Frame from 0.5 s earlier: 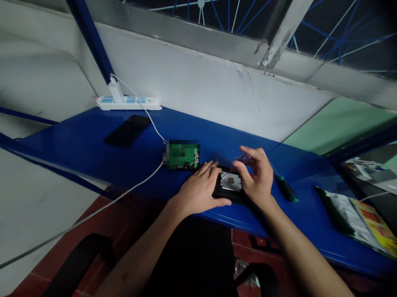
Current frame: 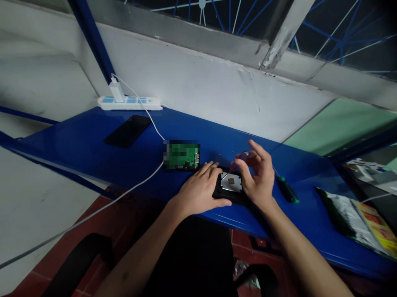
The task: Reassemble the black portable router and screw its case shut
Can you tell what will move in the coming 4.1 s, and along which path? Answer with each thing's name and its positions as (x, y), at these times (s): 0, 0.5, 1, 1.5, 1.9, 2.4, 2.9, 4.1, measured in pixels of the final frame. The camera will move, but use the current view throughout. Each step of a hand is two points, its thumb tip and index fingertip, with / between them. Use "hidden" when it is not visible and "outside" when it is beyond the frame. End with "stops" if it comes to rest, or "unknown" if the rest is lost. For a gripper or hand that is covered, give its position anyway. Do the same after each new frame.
black router cover with metal plate: (231, 185) (231, 185) (231, 185) (230, 185) (232, 185) (231, 185) (236, 185) (280, 199)
screwdriver with red and blue handle: (241, 158) (237, 160) (237, 159) (234, 162) (234, 165) (268, 145) (268, 159) (268, 164)
left hand: (230, 205)/(223, 173) (229, 204)/(223, 172) (230, 205)/(224, 172) (230, 205)/(223, 172) (228, 204)/(223, 170) (230, 205)/(223, 173) (228, 204)/(221, 173) (255, 219)/(250, 180)
right hand: (238, 162)/(248, 141) (239, 164)/(238, 149) (241, 162)/(242, 143) (238, 162)/(243, 143) (236, 166)/(239, 147) (262, 147)/(265, 137) (265, 156)/(266, 152) (275, 152)/(277, 150)

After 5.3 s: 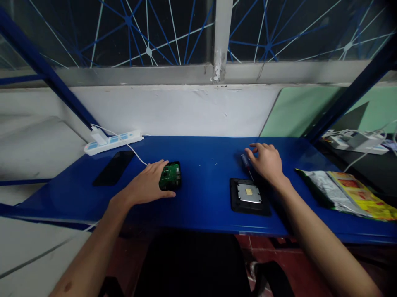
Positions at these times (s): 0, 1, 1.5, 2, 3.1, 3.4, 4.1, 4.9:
green circuit board: (170, 175) (206, 184) (203, 185) (204, 186) (204, 185) (204, 184) (206, 174) (209, 165)
black router case shell: (170, 178) (207, 187) (203, 188) (203, 189) stops
left hand: (176, 193)/(171, 162) (209, 207)/(204, 166) (201, 208)/(198, 168) (200, 205)/(198, 167) (200, 208)/(196, 168) (200, 208)/(195, 165) (199, 198)/(192, 155) (203, 181)/(202, 144)
right hand: (247, 149)/(250, 147) (240, 153)/(241, 149) (217, 200)/(216, 178) (217, 209)/(216, 184) (221, 193)/(211, 177) (220, 191)/(211, 165) (222, 183)/(218, 156) (222, 178)/(220, 149)

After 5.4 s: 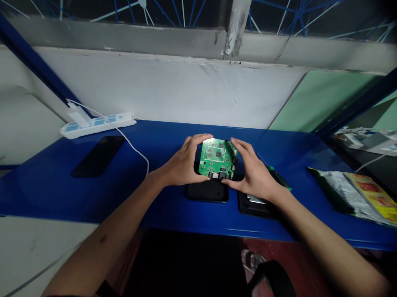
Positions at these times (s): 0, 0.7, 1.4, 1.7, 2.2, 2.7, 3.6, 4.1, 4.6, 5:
left hand: (210, 176)/(213, 138) (210, 177)/(215, 141) (210, 178)/(217, 141) (214, 178)/(226, 145) (219, 183)/(217, 137) (223, 193)/(214, 134) (213, 176)/(209, 134) (212, 178)/(212, 138) (212, 178)/(214, 140) (212, 178)/(214, 141)
right hand: (224, 182)/(231, 139) (224, 183)/(233, 139) (224, 182)/(234, 139) (220, 181)/(231, 139) (223, 196)/(235, 139) (222, 193)/(229, 142) (228, 181)/(241, 135) stops

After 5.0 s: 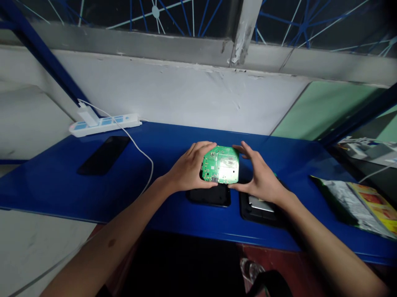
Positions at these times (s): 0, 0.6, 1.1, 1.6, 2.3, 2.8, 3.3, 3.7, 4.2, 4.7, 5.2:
green circuit board: (220, 165) (221, 165) (221, 170) (219, 166) (221, 161) (221, 164) (222, 164) (221, 164) (221, 165) (216, 171) (215, 175)
left hand: (215, 182)/(218, 145) (216, 183)/(220, 145) (218, 189)/(227, 147) (222, 192)/(219, 139) (222, 184)/(208, 132) (216, 183)/(217, 140) (216, 182)/(218, 141) (216, 181)/(219, 142) (217, 183)/(218, 143) (211, 190)/(213, 142) (208, 197)/(212, 148)
right hand: (230, 186)/(242, 140) (230, 188)/(244, 140) (227, 190)/(240, 143) (224, 200)/(238, 144) (226, 187)/(241, 141) (229, 186)/(241, 141) (229, 186)/(243, 140) (229, 186)/(244, 140) (231, 186)/(241, 142) (235, 186)/(234, 148) (233, 188)/(232, 150)

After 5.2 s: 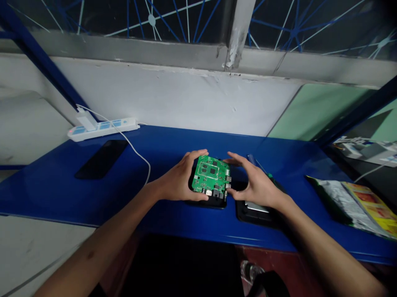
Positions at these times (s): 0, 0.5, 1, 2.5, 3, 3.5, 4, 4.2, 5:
green circuit board: (211, 177) (205, 184) (204, 185) (202, 190) (200, 197) stops
black router cover with metal plate: (256, 210) (256, 210) (256, 210) (256, 210) (256, 210) (256, 210) (253, 215) (253, 224) (218, 200)
black router case shell: (207, 201) (205, 198) (205, 196) (203, 194) (199, 201) stops
left hand: (205, 199)/(208, 151) (196, 213)/(198, 161) (196, 211)/(198, 161) (195, 213)/(200, 180) (198, 217)/(200, 181) (198, 214)/(200, 181) stops
right hand: (229, 190)/(228, 152) (226, 194)/(222, 158) (226, 196)/(220, 160) (223, 195)/(217, 165) (232, 177)/(230, 153) (266, 206)/(262, 174) (268, 231)/(262, 184) (270, 236)/(263, 188) (249, 209)/(254, 158)

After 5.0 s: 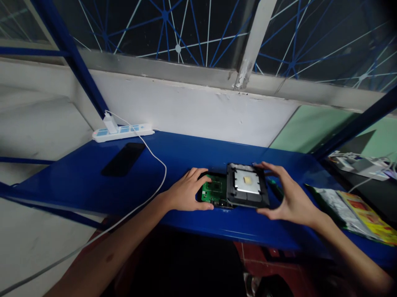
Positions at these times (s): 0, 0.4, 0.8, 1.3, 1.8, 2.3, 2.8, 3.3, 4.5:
black router cover with metal plate: (247, 185) (230, 158) (232, 164) (233, 163) (228, 164) (229, 165) (231, 165) stops
left hand: (212, 211)/(212, 183) (212, 211)/(213, 182) (215, 196)/(213, 155) (220, 193)/(226, 149) (217, 190)/(224, 153) (217, 190)/(225, 154) (218, 191)/(225, 155) (220, 192)/(227, 157) (227, 202)/(219, 150)
right hand: (257, 208)/(262, 163) (234, 185)/(246, 145) (232, 191)/(240, 151) (232, 192)/(241, 151) (229, 194)/(236, 154) (229, 193)/(235, 153) (230, 193)/(239, 152) (229, 194)/(241, 153) (225, 209)/(234, 154)

